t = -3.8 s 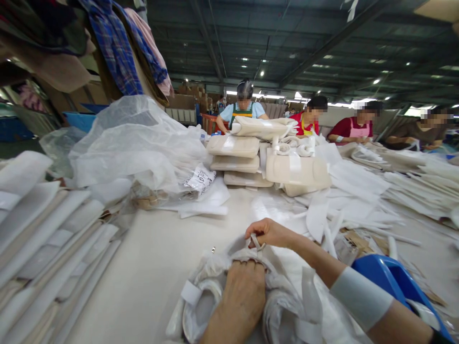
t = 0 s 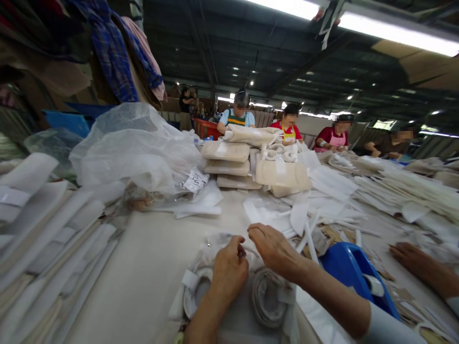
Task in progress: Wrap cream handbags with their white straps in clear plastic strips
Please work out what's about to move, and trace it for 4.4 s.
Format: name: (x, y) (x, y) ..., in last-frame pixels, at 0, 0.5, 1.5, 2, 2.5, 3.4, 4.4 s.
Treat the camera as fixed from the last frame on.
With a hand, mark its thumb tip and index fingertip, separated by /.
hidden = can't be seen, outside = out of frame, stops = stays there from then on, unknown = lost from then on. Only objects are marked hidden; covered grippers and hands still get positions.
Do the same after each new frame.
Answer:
cream handbag with white wrapped straps: (235, 323) (236, 325) (226, 339) outside outside stops
clear plastic strip: (242, 248) (241, 247) (224, 250) (213, 251) (239, 342) outside outside
right hand: (257, 242)/(246, 244) (250, 255)/(245, 259) (249, 280)/(240, 287) (241, 329)/(234, 320) (244, 333)/(236, 334) (257, 336)/(249, 333) outside

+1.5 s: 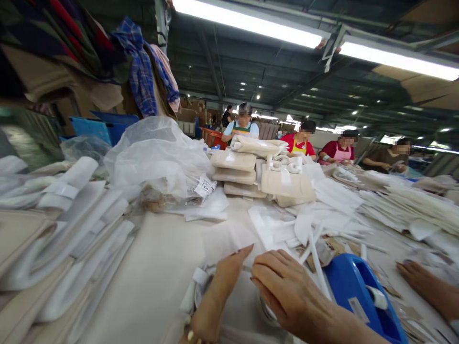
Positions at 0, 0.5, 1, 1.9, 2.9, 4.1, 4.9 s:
cream handbag with white wrapped straps: (237, 325) outside outside outside outside outside outside
clear plastic strip: (232, 250) (223, 250) (247, 334) outside outside (249, 324) (237, 309)
right hand: (258, 275)/(250, 281) (248, 325)/(241, 315) (250, 328)/(243, 328) (263, 330)/(255, 328) outside (248, 277)/(240, 289) (245, 281)/(224, 287)

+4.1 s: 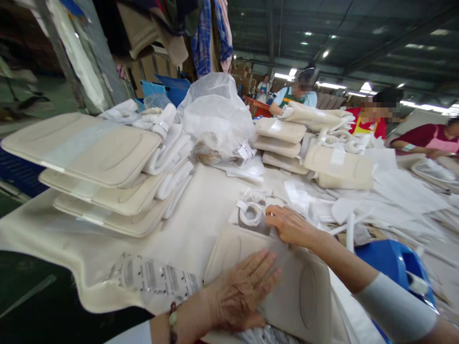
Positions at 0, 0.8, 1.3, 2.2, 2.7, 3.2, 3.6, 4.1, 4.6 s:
cream handbag with white wrapped straps: (269, 277) (267, 261) (267, 273) stops
clear plastic strip: (276, 248) (268, 237) (271, 231) (278, 241) (272, 239) (266, 256) (264, 259) (255, 263) (259, 271)
left hand: (268, 329)/(278, 273) (266, 301)/(276, 277) (266, 328)/(278, 291) (263, 324)/(273, 278) (260, 322)/(271, 270) (249, 262)/(264, 252) (247, 257)/(261, 252) (251, 261)/(260, 253) (253, 264)/(265, 253)
right hand: (279, 222)/(271, 228) (278, 222)/(260, 220) (280, 273)/(258, 247) (283, 310)/(265, 291) (272, 267)/(265, 253) (274, 279)/(261, 257) (285, 280)/(263, 252) (268, 266)/(256, 258) (268, 289)/(255, 282)

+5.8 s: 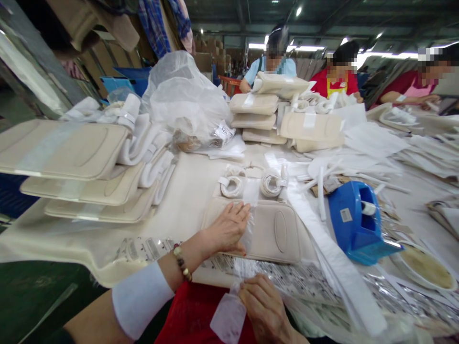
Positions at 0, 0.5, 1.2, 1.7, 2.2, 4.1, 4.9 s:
clear plastic strip: (244, 248) (243, 262) (248, 227) (247, 224) (252, 221) (251, 221) (250, 226)
left hand: (244, 256)/(250, 215) (241, 256)/(251, 217) (241, 246)/(245, 241) (240, 251)/(238, 256) (247, 230)/(252, 219) (249, 231)/(254, 220) (249, 233)/(253, 220)
right hand: (251, 301)/(236, 300) (243, 318)/(228, 316) (251, 204)/(257, 217) (252, 204)/(254, 215) (267, 201)/(264, 197) (326, 252)/(327, 267) (248, 203)/(251, 202)

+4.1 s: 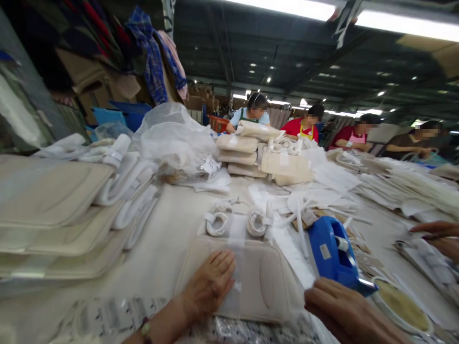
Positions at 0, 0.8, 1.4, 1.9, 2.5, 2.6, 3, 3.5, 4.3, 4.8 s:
clear plastic strip: (234, 268) (235, 277) (231, 270) (234, 262) (234, 267) (232, 266) (233, 265) (235, 270) (237, 276) (237, 274)
right hand: (309, 304)/(313, 324) (231, 244)/(234, 243) (239, 266)/(225, 260) (355, 255)/(353, 257) (388, 285)/(382, 290) (393, 318)/(386, 318) (370, 312)/(364, 320) (310, 322)/(304, 339) (238, 245)/(241, 249) (238, 238)/(238, 229)

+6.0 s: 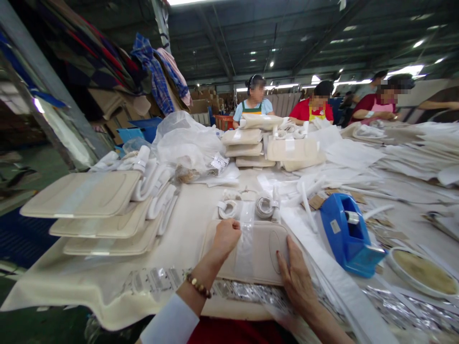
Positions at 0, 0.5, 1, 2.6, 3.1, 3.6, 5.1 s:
cream handbag with white wrapped straps: (246, 248) (246, 248) (245, 247) (212, 209) (201, 240) (198, 250) (212, 247)
clear plastic strip: (246, 244) (246, 244) (245, 245) (218, 214) (200, 237) (199, 249) (211, 242)
left hand: (236, 234)/(241, 231) (239, 239)/(243, 234) (215, 245)/(211, 239) unknown
right hand: (280, 254)/(286, 235) (280, 254)/(286, 236) (280, 252)/(288, 236) (167, 281)/(170, 243) (177, 287)/(172, 275) (210, 255)/(198, 250) (215, 206)/(218, 211)

